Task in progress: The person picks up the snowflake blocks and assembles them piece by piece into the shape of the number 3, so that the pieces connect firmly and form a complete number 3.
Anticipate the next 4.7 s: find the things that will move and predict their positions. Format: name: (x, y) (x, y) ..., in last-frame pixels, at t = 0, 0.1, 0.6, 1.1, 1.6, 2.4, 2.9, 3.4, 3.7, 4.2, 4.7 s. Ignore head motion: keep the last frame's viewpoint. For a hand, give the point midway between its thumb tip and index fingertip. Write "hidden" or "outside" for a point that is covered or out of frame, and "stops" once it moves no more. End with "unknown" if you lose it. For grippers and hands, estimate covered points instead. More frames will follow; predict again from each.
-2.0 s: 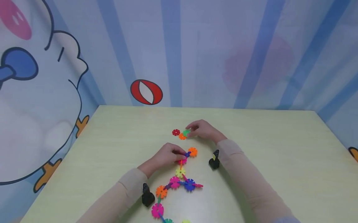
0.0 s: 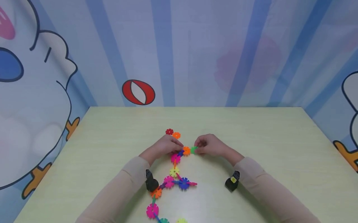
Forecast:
multicolored snowflake block chain: (175, 172) (174, 172) (174, 173) (175, 174) (175, 174) (171, 176) (168, 179) stops
green snowflake block: (194, 150) (194, 150) (191, 150) (190, 149) (188, 148) (182, 150) (180, 152) stops
orange snowflake block: (176, 135) (176, 135) (176, 135) (176, 135) (176, 135) (176, 135) (176, 135) (177, 135) (181, 139) (191, 148) (188, 151)
left hand: (183, 145) (183, 145) (181, 146) (180, 146) (179, 145) (173, 146) (170, 149) (172, 148) (175, 146) stops
right hand: (193, 147) (193, 147) (192, 147) (190, 148) (188, 147) (182, 139) (175, 132) (176, 134) (181, 135) (189, 142) (186, 145)

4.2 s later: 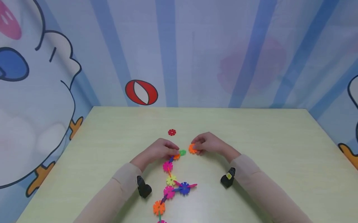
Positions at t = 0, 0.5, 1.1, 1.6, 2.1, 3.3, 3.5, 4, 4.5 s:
green snowflake block: (182, 152) (182, 153) (182, 153) (180, 154) (181, 154) (175, 154) stops
orange snowflake block: (193, 149) (190, 152) (189, 152) (187, 153) (186, 154) (181, 154) stops
red snowflake block: (172, 132) (172, 132) (172, 132) (172, 132) (172, 132) (172, 132) (172, 133) (175, 135) (180, 137)
left hand: (179, 148) (179, 148) (179, 149) (178, 150) (178, 150) (173, 151) (173, 151) (174, 149) (176, 146)
right hand: (192, 143) (189, 146) (187, 147) (186, 147) (185, 148) (172, 130) (172, 132) (174, 134) (181, 134)

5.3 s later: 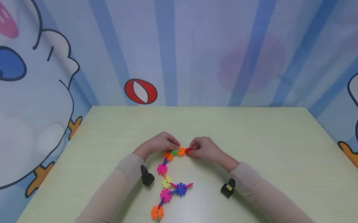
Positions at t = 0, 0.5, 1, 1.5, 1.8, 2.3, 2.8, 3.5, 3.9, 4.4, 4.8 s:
multicolored snowflake block chain: (167, 183) (167, 183) (167, 183) (166, 184) (166, 185) (167, 187) (166, 187) (166, 187) (167, 185) (176, 167) (187, 157)
green snowflake block: (175, 153) (174, 153) (173, 153) (173, 154) (173, 154) (173, 156) (173, 156) (174, 156) (175, 155) (195, 152) (212, 149)
orange snowflake block: (181, 152) (180, 152) (180, 152) (179, 152) (179, 153) (179, 154) (179, 155) (179, 155) (184, 158) (200, 150) (217, 153)
red snowflake block: (189, 151) (188, 151) (187, 152) (185, 152) (185, 152) (185, 154) (185, 155) (185, 155) (189, 158) (205, 154) (219, 160)
left hand: (179, 144) (179, 145) (178, 145) (177, 146) (177, 146) (176, 146) (156, 150) (156, 208) (160, 208) (160, 182) (163, 157)
right hand: (188, 149) (187, 150) (186, 151) (185, 152) (184, 152) (184, 153) (181, 149) (166, 154) (171, 154) (185, 143) (202, 141)

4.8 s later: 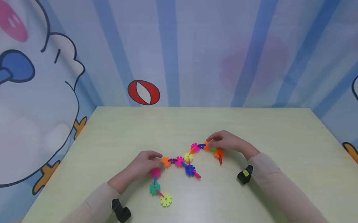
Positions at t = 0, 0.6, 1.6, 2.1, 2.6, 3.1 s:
multicolored snowflake block chain: (189, 157) (200, 151) (202, 152) (202, 153) (209, 154) (212, 157)
green snowflake block: (214, 149) (226, 164) (226, 170) (226, 171) (224, 181) (213, 186)
orange snowflake block: (219, 154) (227, 171) (226, 178) (226, 179) (221, 188) (205, 191)
red snowflake block: (220, 160) (222, 176) (220, 182) (220, 183) (213, 190) (197, 187)
left hand: (165, 157) (181, 134) (165, 144) (167, 150) (175, 141) (185, 134)
right hand: (204, 141) (218, 152) (219, 151) (214, 154) (218, 159) (216, 166)

